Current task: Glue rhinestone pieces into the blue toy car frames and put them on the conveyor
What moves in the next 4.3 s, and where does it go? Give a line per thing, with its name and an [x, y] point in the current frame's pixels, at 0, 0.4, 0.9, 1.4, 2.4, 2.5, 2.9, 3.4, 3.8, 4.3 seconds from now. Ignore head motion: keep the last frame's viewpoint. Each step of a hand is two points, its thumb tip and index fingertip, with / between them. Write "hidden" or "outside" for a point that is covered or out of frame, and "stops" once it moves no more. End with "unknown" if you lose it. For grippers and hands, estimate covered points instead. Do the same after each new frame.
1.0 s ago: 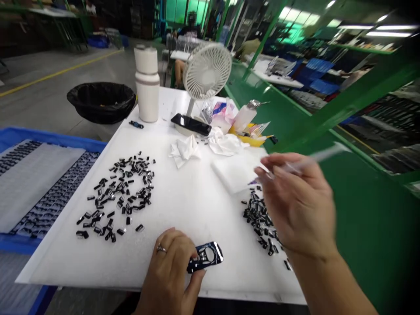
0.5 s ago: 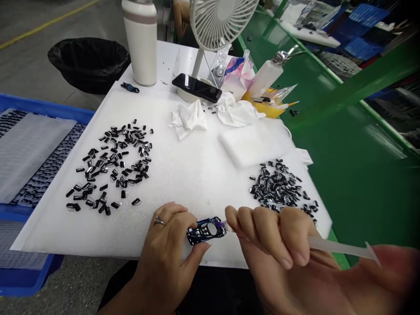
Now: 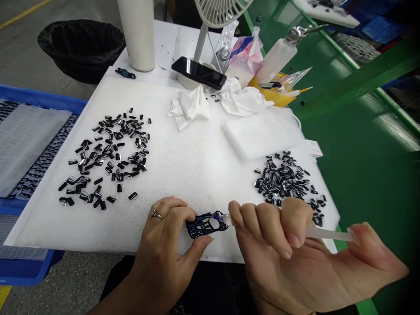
clear syringe with purple needle tip: [289, 227] [282, 224] [287, 245] [329, 268] [285, 250] [285, 250] [294, 268] outside [321, 124] [323, 130]
dark blue toy car frame: [207, 224] [207, 223] [206, 224] [205, 234] [210, 236] [210, 236] [211, 237] [204, 237] stops
left hand: [200, 228]/[195, 221] [201, 227]/[196, 221] [202, 229]/[196, 222] [199, 244]/[198, 257] [199, 248]/[199, 266] [199, 247]/[199, 265] [199, 249]/[199, 263] [196, 247]/[201, 257] [191, 240]/[201, 251] [189, 238]/[200, 247]
right hand: [365, 217]/[299, 243] [361, 213]/[292, 239] [412, 266]/[297, 263] outside/[363, 303] [364, 241]/[306, 271] [367, 242]/[307, 273] [395, 282]/[307, 299] outside [315, 127]/[330, 122] [262, 169]/[257, 171]

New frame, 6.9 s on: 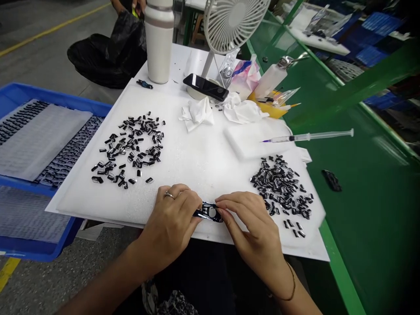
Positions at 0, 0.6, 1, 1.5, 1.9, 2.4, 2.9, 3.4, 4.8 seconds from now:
dark blue toy car frame: [207, 211] [200, 207] [200, 207] [204, 211] [202, 211] [196, 208] [202, 210] [209, 218] [200, 212]
small black rhinestone piece: [214, 205] [205, 201] [204, 201] hidden hidden hidden hidden hidden hidden
small black rhinestone piece: [149, 180] [149, 180] [149, 180] [149, 180] [149, 180] [150, 178] [232, 212] [237, 217] [203, 206]
left hand: [197, 212]/[201, 211] [200, 211]/[199, 206] [199, 211]/[199, 206] [197, 214]/[198, 209] [199, 217]/[197, 212] [193, 211]/[189, 219] [211, 234]/[203, 222] [197, 223]/[203, 214] [198, 211]/[197, 202]
right hand: [223, 210]/[217, 208] [213, 202]/[205, 201] [212, 201]/[206, 202] [209, 201]/[209, 206] [176, 180]/[168, 182] [155, 176]/[153, 178] [236, 213]/[234, 212] [238, 217]/[238, 219] [208, 204]/[207, 211]

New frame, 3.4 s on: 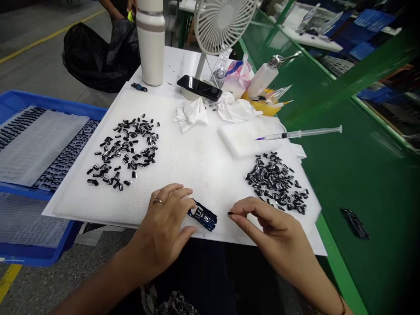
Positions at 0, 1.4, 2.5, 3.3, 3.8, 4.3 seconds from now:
dark blue toy car frame: [201, 215] [197, 212] [200, 213] [214, 211] [231, 256] [230, 283]
small black rhinestone piece: [230, 214] [197, 204] [199, 205] hidden hidden hidden
left hand: [191, 221]/[196, 212] [192, 210]/[190, 201] [193, 211]/[191, 201] [207, 223]/[199, 194] [209, 253]/[224, 245] [216, 289]/[228, 286]
right hand: [231, 214]/[231, 216] [202, 203]/[201, 209] [203, 205]/[198, 206] [222, 210]/[218, 205] [238, 249]/[240, 248] [249, 287]/[245, 310]

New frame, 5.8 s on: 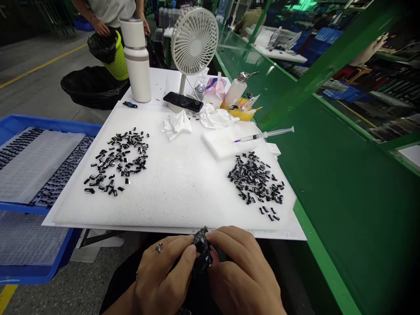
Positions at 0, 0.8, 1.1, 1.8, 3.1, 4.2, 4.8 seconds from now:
dark blue toy car frame: [201, 250] [205, 245] [203, 248] [205, 248] [203, 257] [344, 231] outside
left hand: [187, 256]/[200, 251] [191, 237]/[195, 238] [191, 243]/[195, 240] [193, 245]/[202, 238] [190, 252]/[192, 258] [198, 238]/[196, 213] [192, 230]/[189, 210]
right hand: [214, 248]/[215, 275] [214, 249]/[218, 248] [214, 247]/[215, 254] [218, 246]/[218, 250] [215, 256]/[218, 287] [344, 230]/[348, 227] outside

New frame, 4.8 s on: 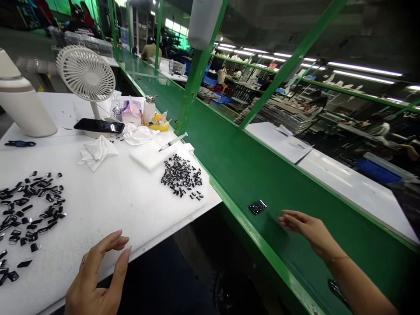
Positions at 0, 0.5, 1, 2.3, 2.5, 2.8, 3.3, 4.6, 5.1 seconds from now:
clear syringe with purple needle tip: [173, 142] [173, 142] [173, 142] [165, 139] [153, 169] [150, 194] [149, 195] [158, 208] [160, 207]
dark blue toy car frame: [338, 290] [345, 298] [186, 212] [128, 225] [126, 227] [124, 226] [124, 225] [124, 232] [133, 232]
left hand: [127, 249]/[122, 232] [132, 252]/[127, 234] [129, 255]/[127, 240] [118, 235]/[118, 220] [120, 234]/[116, 224] [120, 232]/[114, 225] [120, 231]/[114, 225] [123, 241]/[115, 241] [124, 252]/[122, 262]
right hand: [282, 214]/[281, 212] [349, 304]/[335, 282] [186, 218]/[188, 205] [155, 141]/[155, 135] [158, 156]/[152, 173] [153, 174]/[151, 198] [152, 176]/[152, 198] [147, 206]/[160, 224] [167, 183]/[164, 210]

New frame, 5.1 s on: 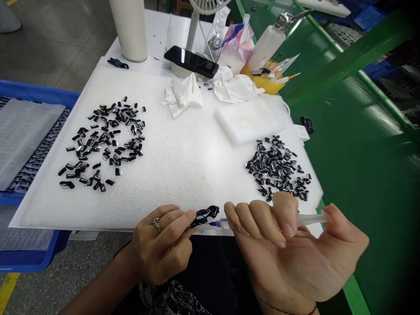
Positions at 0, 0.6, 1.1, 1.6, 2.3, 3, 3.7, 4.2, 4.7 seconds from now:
clear syringe with purple needle tip: [272, 221] [272, 221] [269, 250] [306, 243] [314, 145] [317, 99] stops
dark blue toy car frame: [203, 216] [203, 216] [204, 217] [198, 218] [199, 219] [197, 211] [195, 207] [199, 208] [199, 208]
small black rhinestone piece: hidden hidden hidden hidden hidden hidden [276, 143] [253, 210] [220, 248]
left hand: [187, 231]/[187, 245] [187, 228]/[187, 243] [185, 229]/[189, 246] [188, 229]/[187, 242] [189, 227]/[187, 240] [187, 218]/[187, 228] [185, 213]/[190, 210] [205, 234]/[217, 230] [214, 233]/[215, 245]

